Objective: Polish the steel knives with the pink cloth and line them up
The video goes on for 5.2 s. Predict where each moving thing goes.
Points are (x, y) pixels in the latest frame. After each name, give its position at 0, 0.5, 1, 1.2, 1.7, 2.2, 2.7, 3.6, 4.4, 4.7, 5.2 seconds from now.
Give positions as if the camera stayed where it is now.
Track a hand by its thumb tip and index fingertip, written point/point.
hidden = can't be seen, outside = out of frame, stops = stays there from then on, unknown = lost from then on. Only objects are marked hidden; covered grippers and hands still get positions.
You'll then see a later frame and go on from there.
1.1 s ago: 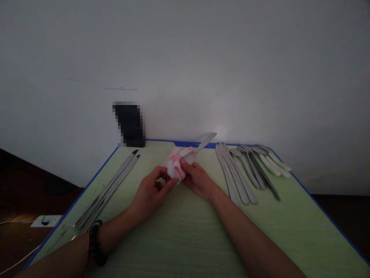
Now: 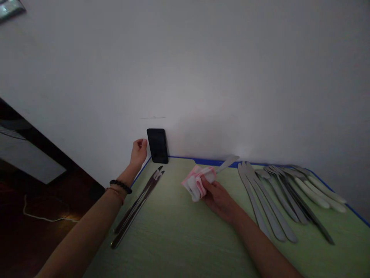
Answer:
steel table knife: (213, 173) (212, 173) (216, 171) (215, 173) (215, 173) (213, 171) (212, 177) (211, 180) (209, 172) (208, 176) (212, 188)
pink and white cloth: (198, 182) (197, 181) (204, 176) (202, 178) (204, 182) (202, 184) (205, 187) (205, 184) (206, 177) (205, 181) (219, 180)
left hand: (146, 139)/(145, 140) (148, 139)/(149, 142) (182, 179)/(182, 175) (199, 202)/(201, 201) (198, 193)/(199, 198) (197, 194)/(197, 203) (198, 207)/(199, 209) (198, 198)/(201, 200) (195, 189)/(198, 191) (196, 194)/(198, 195) (199, 200)/(199, 197)
right hand: (201, 177)/(197, 183) (201, 176)/(197, 181) (206, 172)/(203, 175) (204, 174)/(204, 181) (202, 176)/(200, 180) (199, 179)/(197, 184) (206, 183)/(207, 183) (209, 186)/(210, 183) (216, 174)/(217, 180) (211, 177)/(209, 177) (227, 167)/(223, 173)

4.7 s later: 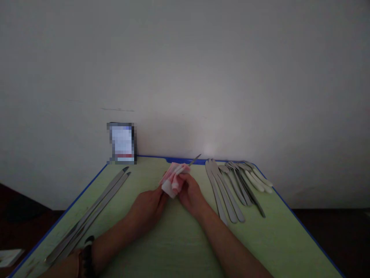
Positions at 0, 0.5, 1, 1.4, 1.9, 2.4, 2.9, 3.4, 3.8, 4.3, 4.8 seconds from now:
steel table knife: (178, 173) (182, 185) (181, 185) (182, 180) (180, 187) stops
pink and white cloth: (175, 178) (188, 176) (187, 177) (183, 178) (191, 177) (186, 175) (184, 177) (185, 177) stops
left hand: (166, 192)/(167, 194) (168, 198)/(168, 195) (167, 197)/(168, 197) (165, 187)/(168, 199) (169, 196)/(166, 203) (168, 195)/(165, 202) stops
right hand: (180, 174)/(179, 174) (196, 163)/(192, 169) (193, 165)/(188, 171) (189, 166)/(185, 174) (200, 160)/(193, 170) (194, 161)/(186, 170) (199, 160)/(185, 169) (200, 161)/(190, 170) (203, 161)/(190, 168) (201, 162)/(193, 170) (200, 164)/(193, 169)

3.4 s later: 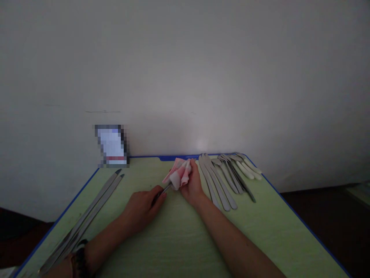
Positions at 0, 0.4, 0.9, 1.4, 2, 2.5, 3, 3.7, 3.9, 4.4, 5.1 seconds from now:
left hand: (163, 193)/(163, 198) (163, 194)/(162, 197) (163, 193)/(162, 198) (164, 193)/(162, 198) (164, 194)/(162, 198) (160, 190)/(162, 197) (164, 194)/(159, 206) stops
right hand: (192, 156)/(182, 166) (194, 156)/(183, 164) (193, 158)/(185, 165) (191, 159)/(185, 165) (194, 157)/(183, 163) (177, 163)/(173, 168) (190, 156)/(185, 166) (184, 157)/(179, 167) (183, 158)/(178, 166) (185, 157)/(177, 166) (180, 159)/(177, 167)

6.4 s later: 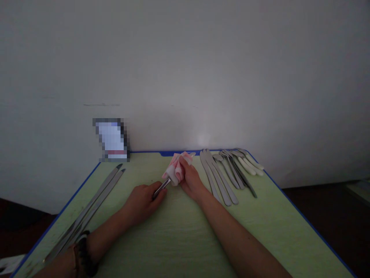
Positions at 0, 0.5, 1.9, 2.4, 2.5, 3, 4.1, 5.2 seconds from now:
steel table knife: (173, 175) (173, 175) (173, 175) (174, 173) (175, 171) (174, 168) (176, 170) (172, 187)
pink and white cloth: (177, 168) (177, 168) (177, 168) (176, 168) (176, 167) (177, 165) (176, 168) (197, 164)
left hand: (164, 189)/(160, 198) (164, 190)/(160, 198) (164, 189)/(161, 197) (162, 185)/(165, 194) (162, 185)/(167, 190) (161, 183)/(161, 177) (163, 186)/(165, 186) (163, 198)/(157, 206)
right hand: (180, 155)/(178, 163) (180, 155)/(178, 164) (180, 155)/(177, 163) (182, 154)/(176, 163) (184, 153)/(176, 162) (184, 152)/(179, 162) (181, 154)/(173, 163) (203, 152)/(198, 159)

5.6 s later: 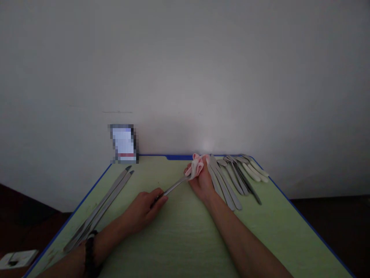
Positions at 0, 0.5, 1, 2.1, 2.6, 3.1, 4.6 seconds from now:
steel table knife: (176, 185) (174, 181) (182, 174) (180, 176) (178, 174) (185, 189) (180, 178)
pink and white cloth: (197, 166) (192, 165) hidden hidden (173, 177) (201, 166) (187, 168)
left hand: (166, 197)/(161, 205) (166, 193)/(159, 202) (169, 199)/(164, 205) (170, 201)/(165, 208) (167, 196)/(165, 203) (170, 207)/(166, 214) (170, 191)/(159, 209)

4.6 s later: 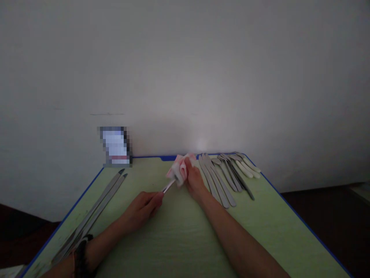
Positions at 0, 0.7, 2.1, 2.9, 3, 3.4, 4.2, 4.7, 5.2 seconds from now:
steel table knife: (174, 179) (174, 193) (179, 186) (176, 184) (176, 184) (176, 197) (165, 172) (171, 169) (181, 168)
pink and white cloth: (180, 168) (186, 169) (180, 169) (179, 170) (179, 170) (194, 168) (178, 171) (166, 173) (166, 173)
left hand: (164, 193)/(153, 212) (167, 212)/(159, 223) (169, 209)/(169, 206) (167, 209)/(176, 188) (166, 208)/(176, 190) (163, 220)/(174, 219) (157, 186)/(157, 200) (162, 190)/(160, 203) (164, 196)/(163, 201)
right hand: (185, 158)/(180, 169) (194, 155)/(189, 160) (186, 156)/(180, 165) (187, 156)/(179, 163) (186, 156)/(180, 163) (202, 154)/(194, 156) (181, 159)/(177, 174) (172, 168)/(170, 174) (178, 165)/(175, 169)

